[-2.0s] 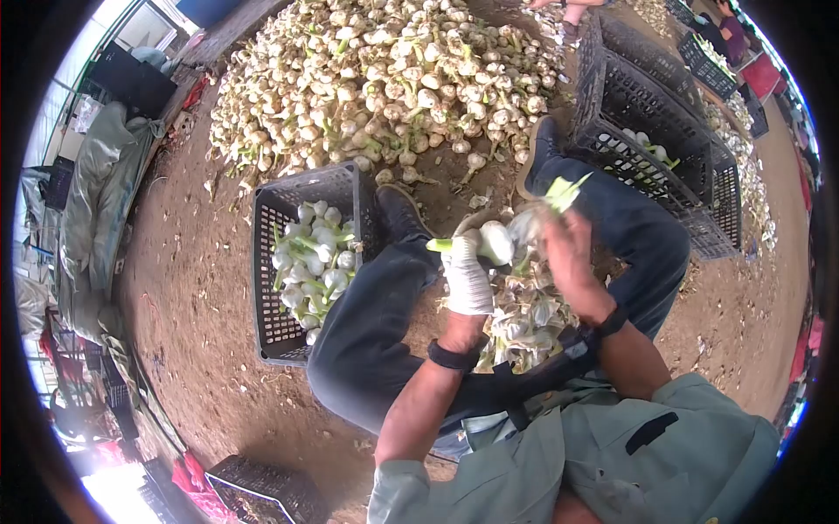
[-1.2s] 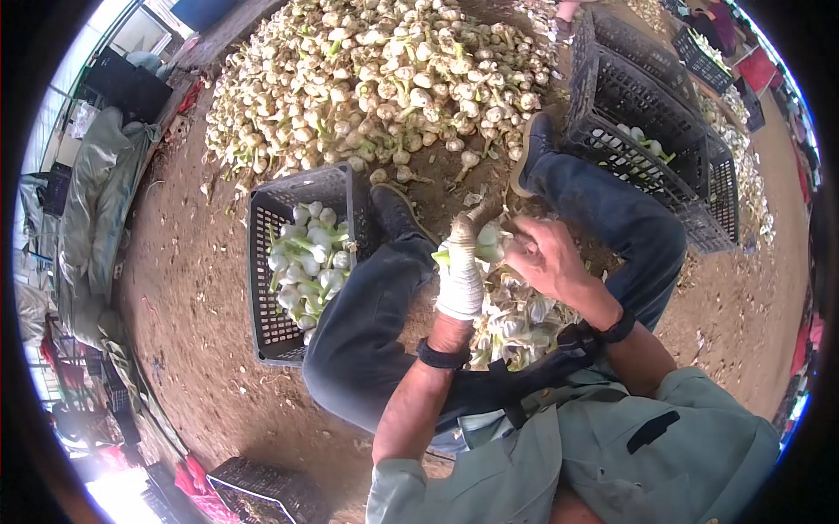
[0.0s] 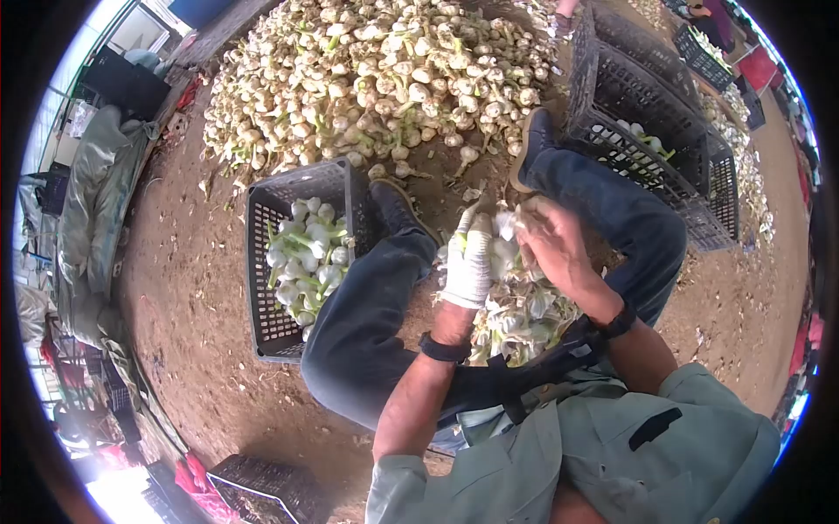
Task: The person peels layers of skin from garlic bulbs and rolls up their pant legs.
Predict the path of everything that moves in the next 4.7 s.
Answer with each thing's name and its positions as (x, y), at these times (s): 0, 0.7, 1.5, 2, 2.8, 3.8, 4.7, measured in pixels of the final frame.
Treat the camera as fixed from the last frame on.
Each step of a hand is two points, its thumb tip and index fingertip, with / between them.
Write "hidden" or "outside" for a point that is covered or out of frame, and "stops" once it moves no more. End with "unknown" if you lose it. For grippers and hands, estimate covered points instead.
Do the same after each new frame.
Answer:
garlic bulb with green stalk: (502, 232) (502, 221) (501, 224) (497, 228) (286, 273) stops
garlic bulb with pale stalk: (468, 155) (468, 155) (468, 155) (468, 155) (458, 141) (480, 215) (482, 225)
left hand: (485, 215)/(494, 200) (479, 210)/(471, 191) (491, 216)/(497, 206) (478, 217)/(489, 207) (350, 216)/(389, 185) (505, 224)/(476, 195) (459, 205)/(498, 214)
right hand: (515, 216)/(512, 218) (511, 236)/(511, 202) (526, 227)/(525, 201) (527, 205)/(527, 200) (471, 163)/(467, 161) (516, 200)/(514, 209) (523, 198)/(512, 206)

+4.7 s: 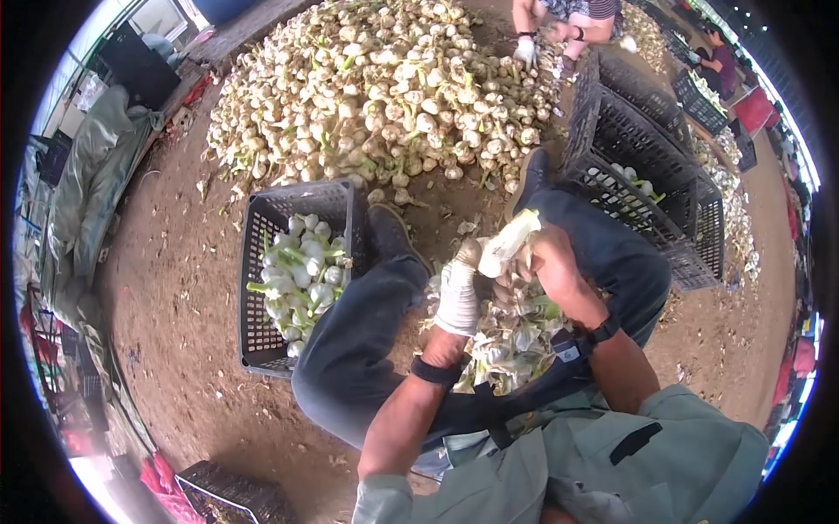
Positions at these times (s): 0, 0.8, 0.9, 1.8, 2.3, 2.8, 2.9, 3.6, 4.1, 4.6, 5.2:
garlic bulb with pale stalk: (494, 257) (490, 259) (485, 259) (500, 265) (502, 266) (476, 263) (462, 266) (483, 275) (484, 278) (475, 277) hidden
left hand: (467, 237)/(500, 248) (470, 244)/(493, 255) (453, 231)/(502, 252) (478, 238)/(503, 259) (472, 237)/(513, 256) (449, 240)/(474, 243) (436, 242)/(462, 232) (465, 249)/(485, 244) (470, 245)/(485, 244) (441, 242)/(477, 227) (355, 238)/(393, 216)
right hand: (524, 235)/(514, 241) (511, 248)/(506, 254) (517, 249)/(512, 255) (507, 250)/(503, 260) (528, 244)/(519, 255) (511, 243)/(496, 248) (535, 228)/(523, 225) (493, 283)/(500, 278) (493, 287)/(501, 288) (509, 292)/(502, 269) (488, 260)/(487, 251)

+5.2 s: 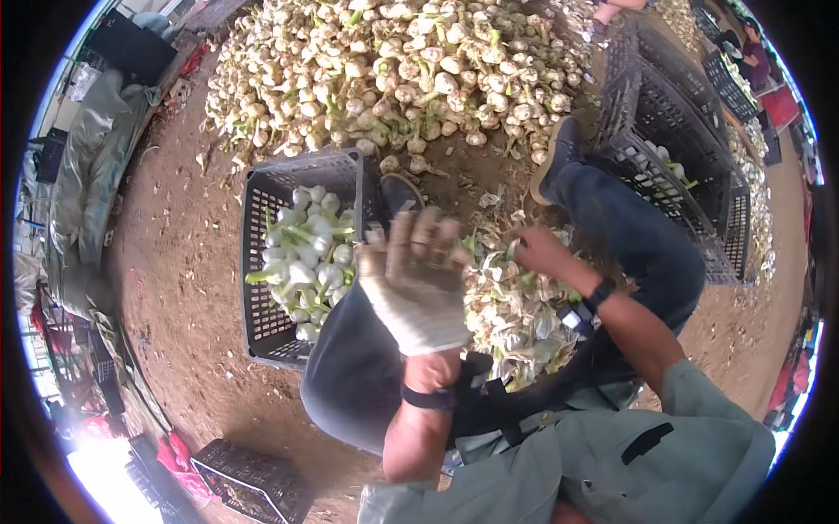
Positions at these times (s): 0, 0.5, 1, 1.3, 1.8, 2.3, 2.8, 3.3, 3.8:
garlic bulb with short green stalk: hidden (473, 134) (498, 236) (541, 262) (557, 273) (533, 262) (539, 264) (535, 260) (530, 261)
left hand: (363, 245)/(410, 211) (411, 223)/(449, 212) (496, 231)/(476, 208) (551, 268)/(539, 234) (559, 303)/(544, 249) (523, 287)/(513, 260) (543, 284)/(523, 242) (541, 277)/(522, 236) (524, 265)/(524, 227)
right hand: (515, 246)/(513, 235) (465, 137)/(483, 130) (511, 227)/(496, 224) (553, 240)/(546, 238) (573, 250)/(562, 249) (546, 256)/(542, 266) (552, 239)/(550, 253) (548, 244)/(537, 242) (557, 237)/(543, 243)

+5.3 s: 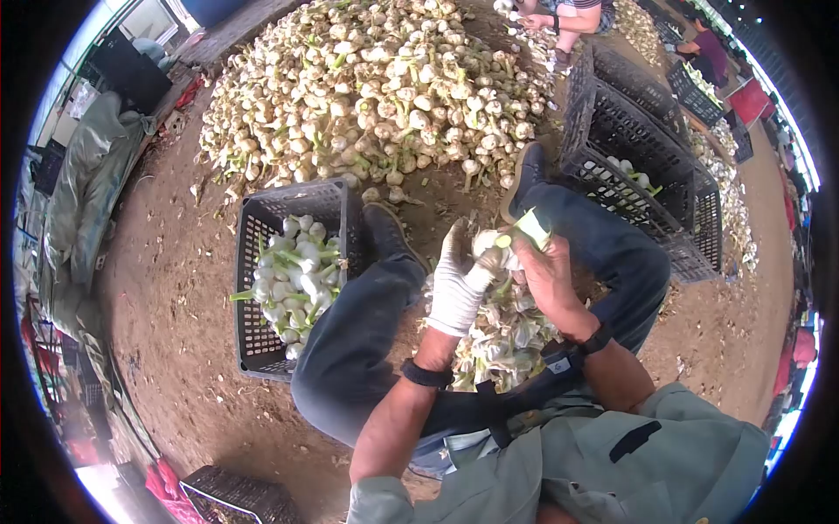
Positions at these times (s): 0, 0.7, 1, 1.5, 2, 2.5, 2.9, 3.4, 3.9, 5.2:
garlic bulb with short green stalk: (492, 248) (479, 258) (487, 261) (485, 264) (493, 268) (503, 262) (507, 259) (514, 262) (352, 217) hidden
left hand: (497, 248)/(467, 216) (476, 263)/(478, 219) (490, 273)/(468, 211) (486, 268)/(462, 212) (483, 268)/(480, 220) (482, 248)/(488, 250) (483, 255)/(493, 245) (493, 259)/(497, 244) (325, 251)/(362, 221) (395, 216)/(401, 216)
right hand: (510, 237)/(505, 237) (513, 272)/(510, 249) (504, 267)/(503, 243) (506, 264)/(509, 250) (517, 249)/(522, 248) (521, 243)/(520, 241) (524, 240)/(522, 238) (537, 238)/(533, 246) (509, 279)/(517, 280) (456, 216)/(457, 223)

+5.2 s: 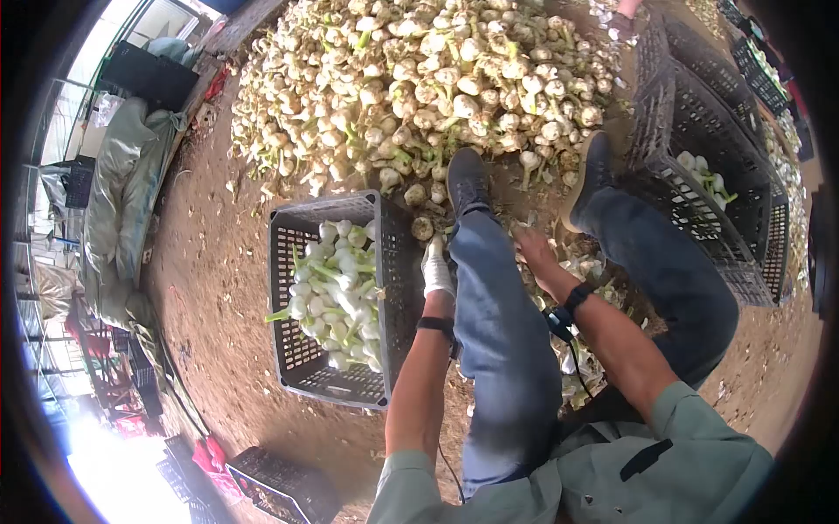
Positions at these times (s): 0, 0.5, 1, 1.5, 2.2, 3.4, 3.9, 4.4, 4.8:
left hand: (438, 231)/(446, 228) (450, 280)/(452, 274) (455, 289)/(453, 279) (461, 336)/(459, 329) (453, 396)/(452, 396) (462, 380)/(459, 363) (400, 398)/(400, 383) (510, 208)/(485, 172) (549, 216)/(530, 194)
right hand: (510, 227)/(511, 231) (513, 255)/(514, 258) (530, 290)/(524, 294) (529, 297)/(531, 296) (528, 341)/(531, 329) (548, 329)/(553, 316) (557, 438)/(574, 429) (615, 205)/(610, 199) (583, 200)/(581, 206)

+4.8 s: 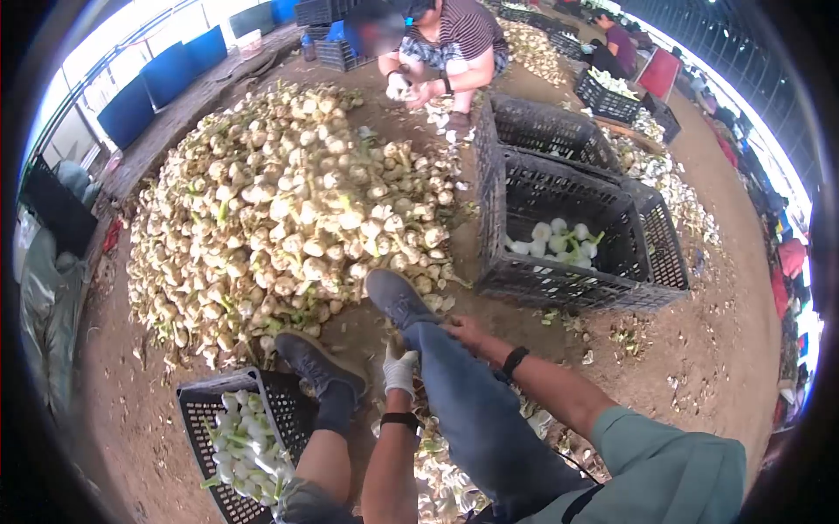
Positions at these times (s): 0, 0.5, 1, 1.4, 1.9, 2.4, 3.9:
left hand: (413, 348)/(392, 332) (428, 387)/(424, 376) (429, 379)/(426, 371) (426, 377)/(424, 371) (415, 386)/(434, 377) (418, 407)/(421, 398) (458, 433)/(452, 424)
right hand: (441, 322)/(443, 326) (473, 348)/(467, 342) (477, 351)/(471, 354) (478, 359)/(472, 350) (477, 359)/(465, 361) (488, 361)/(487, 366) (531, 415)/(540, 404)

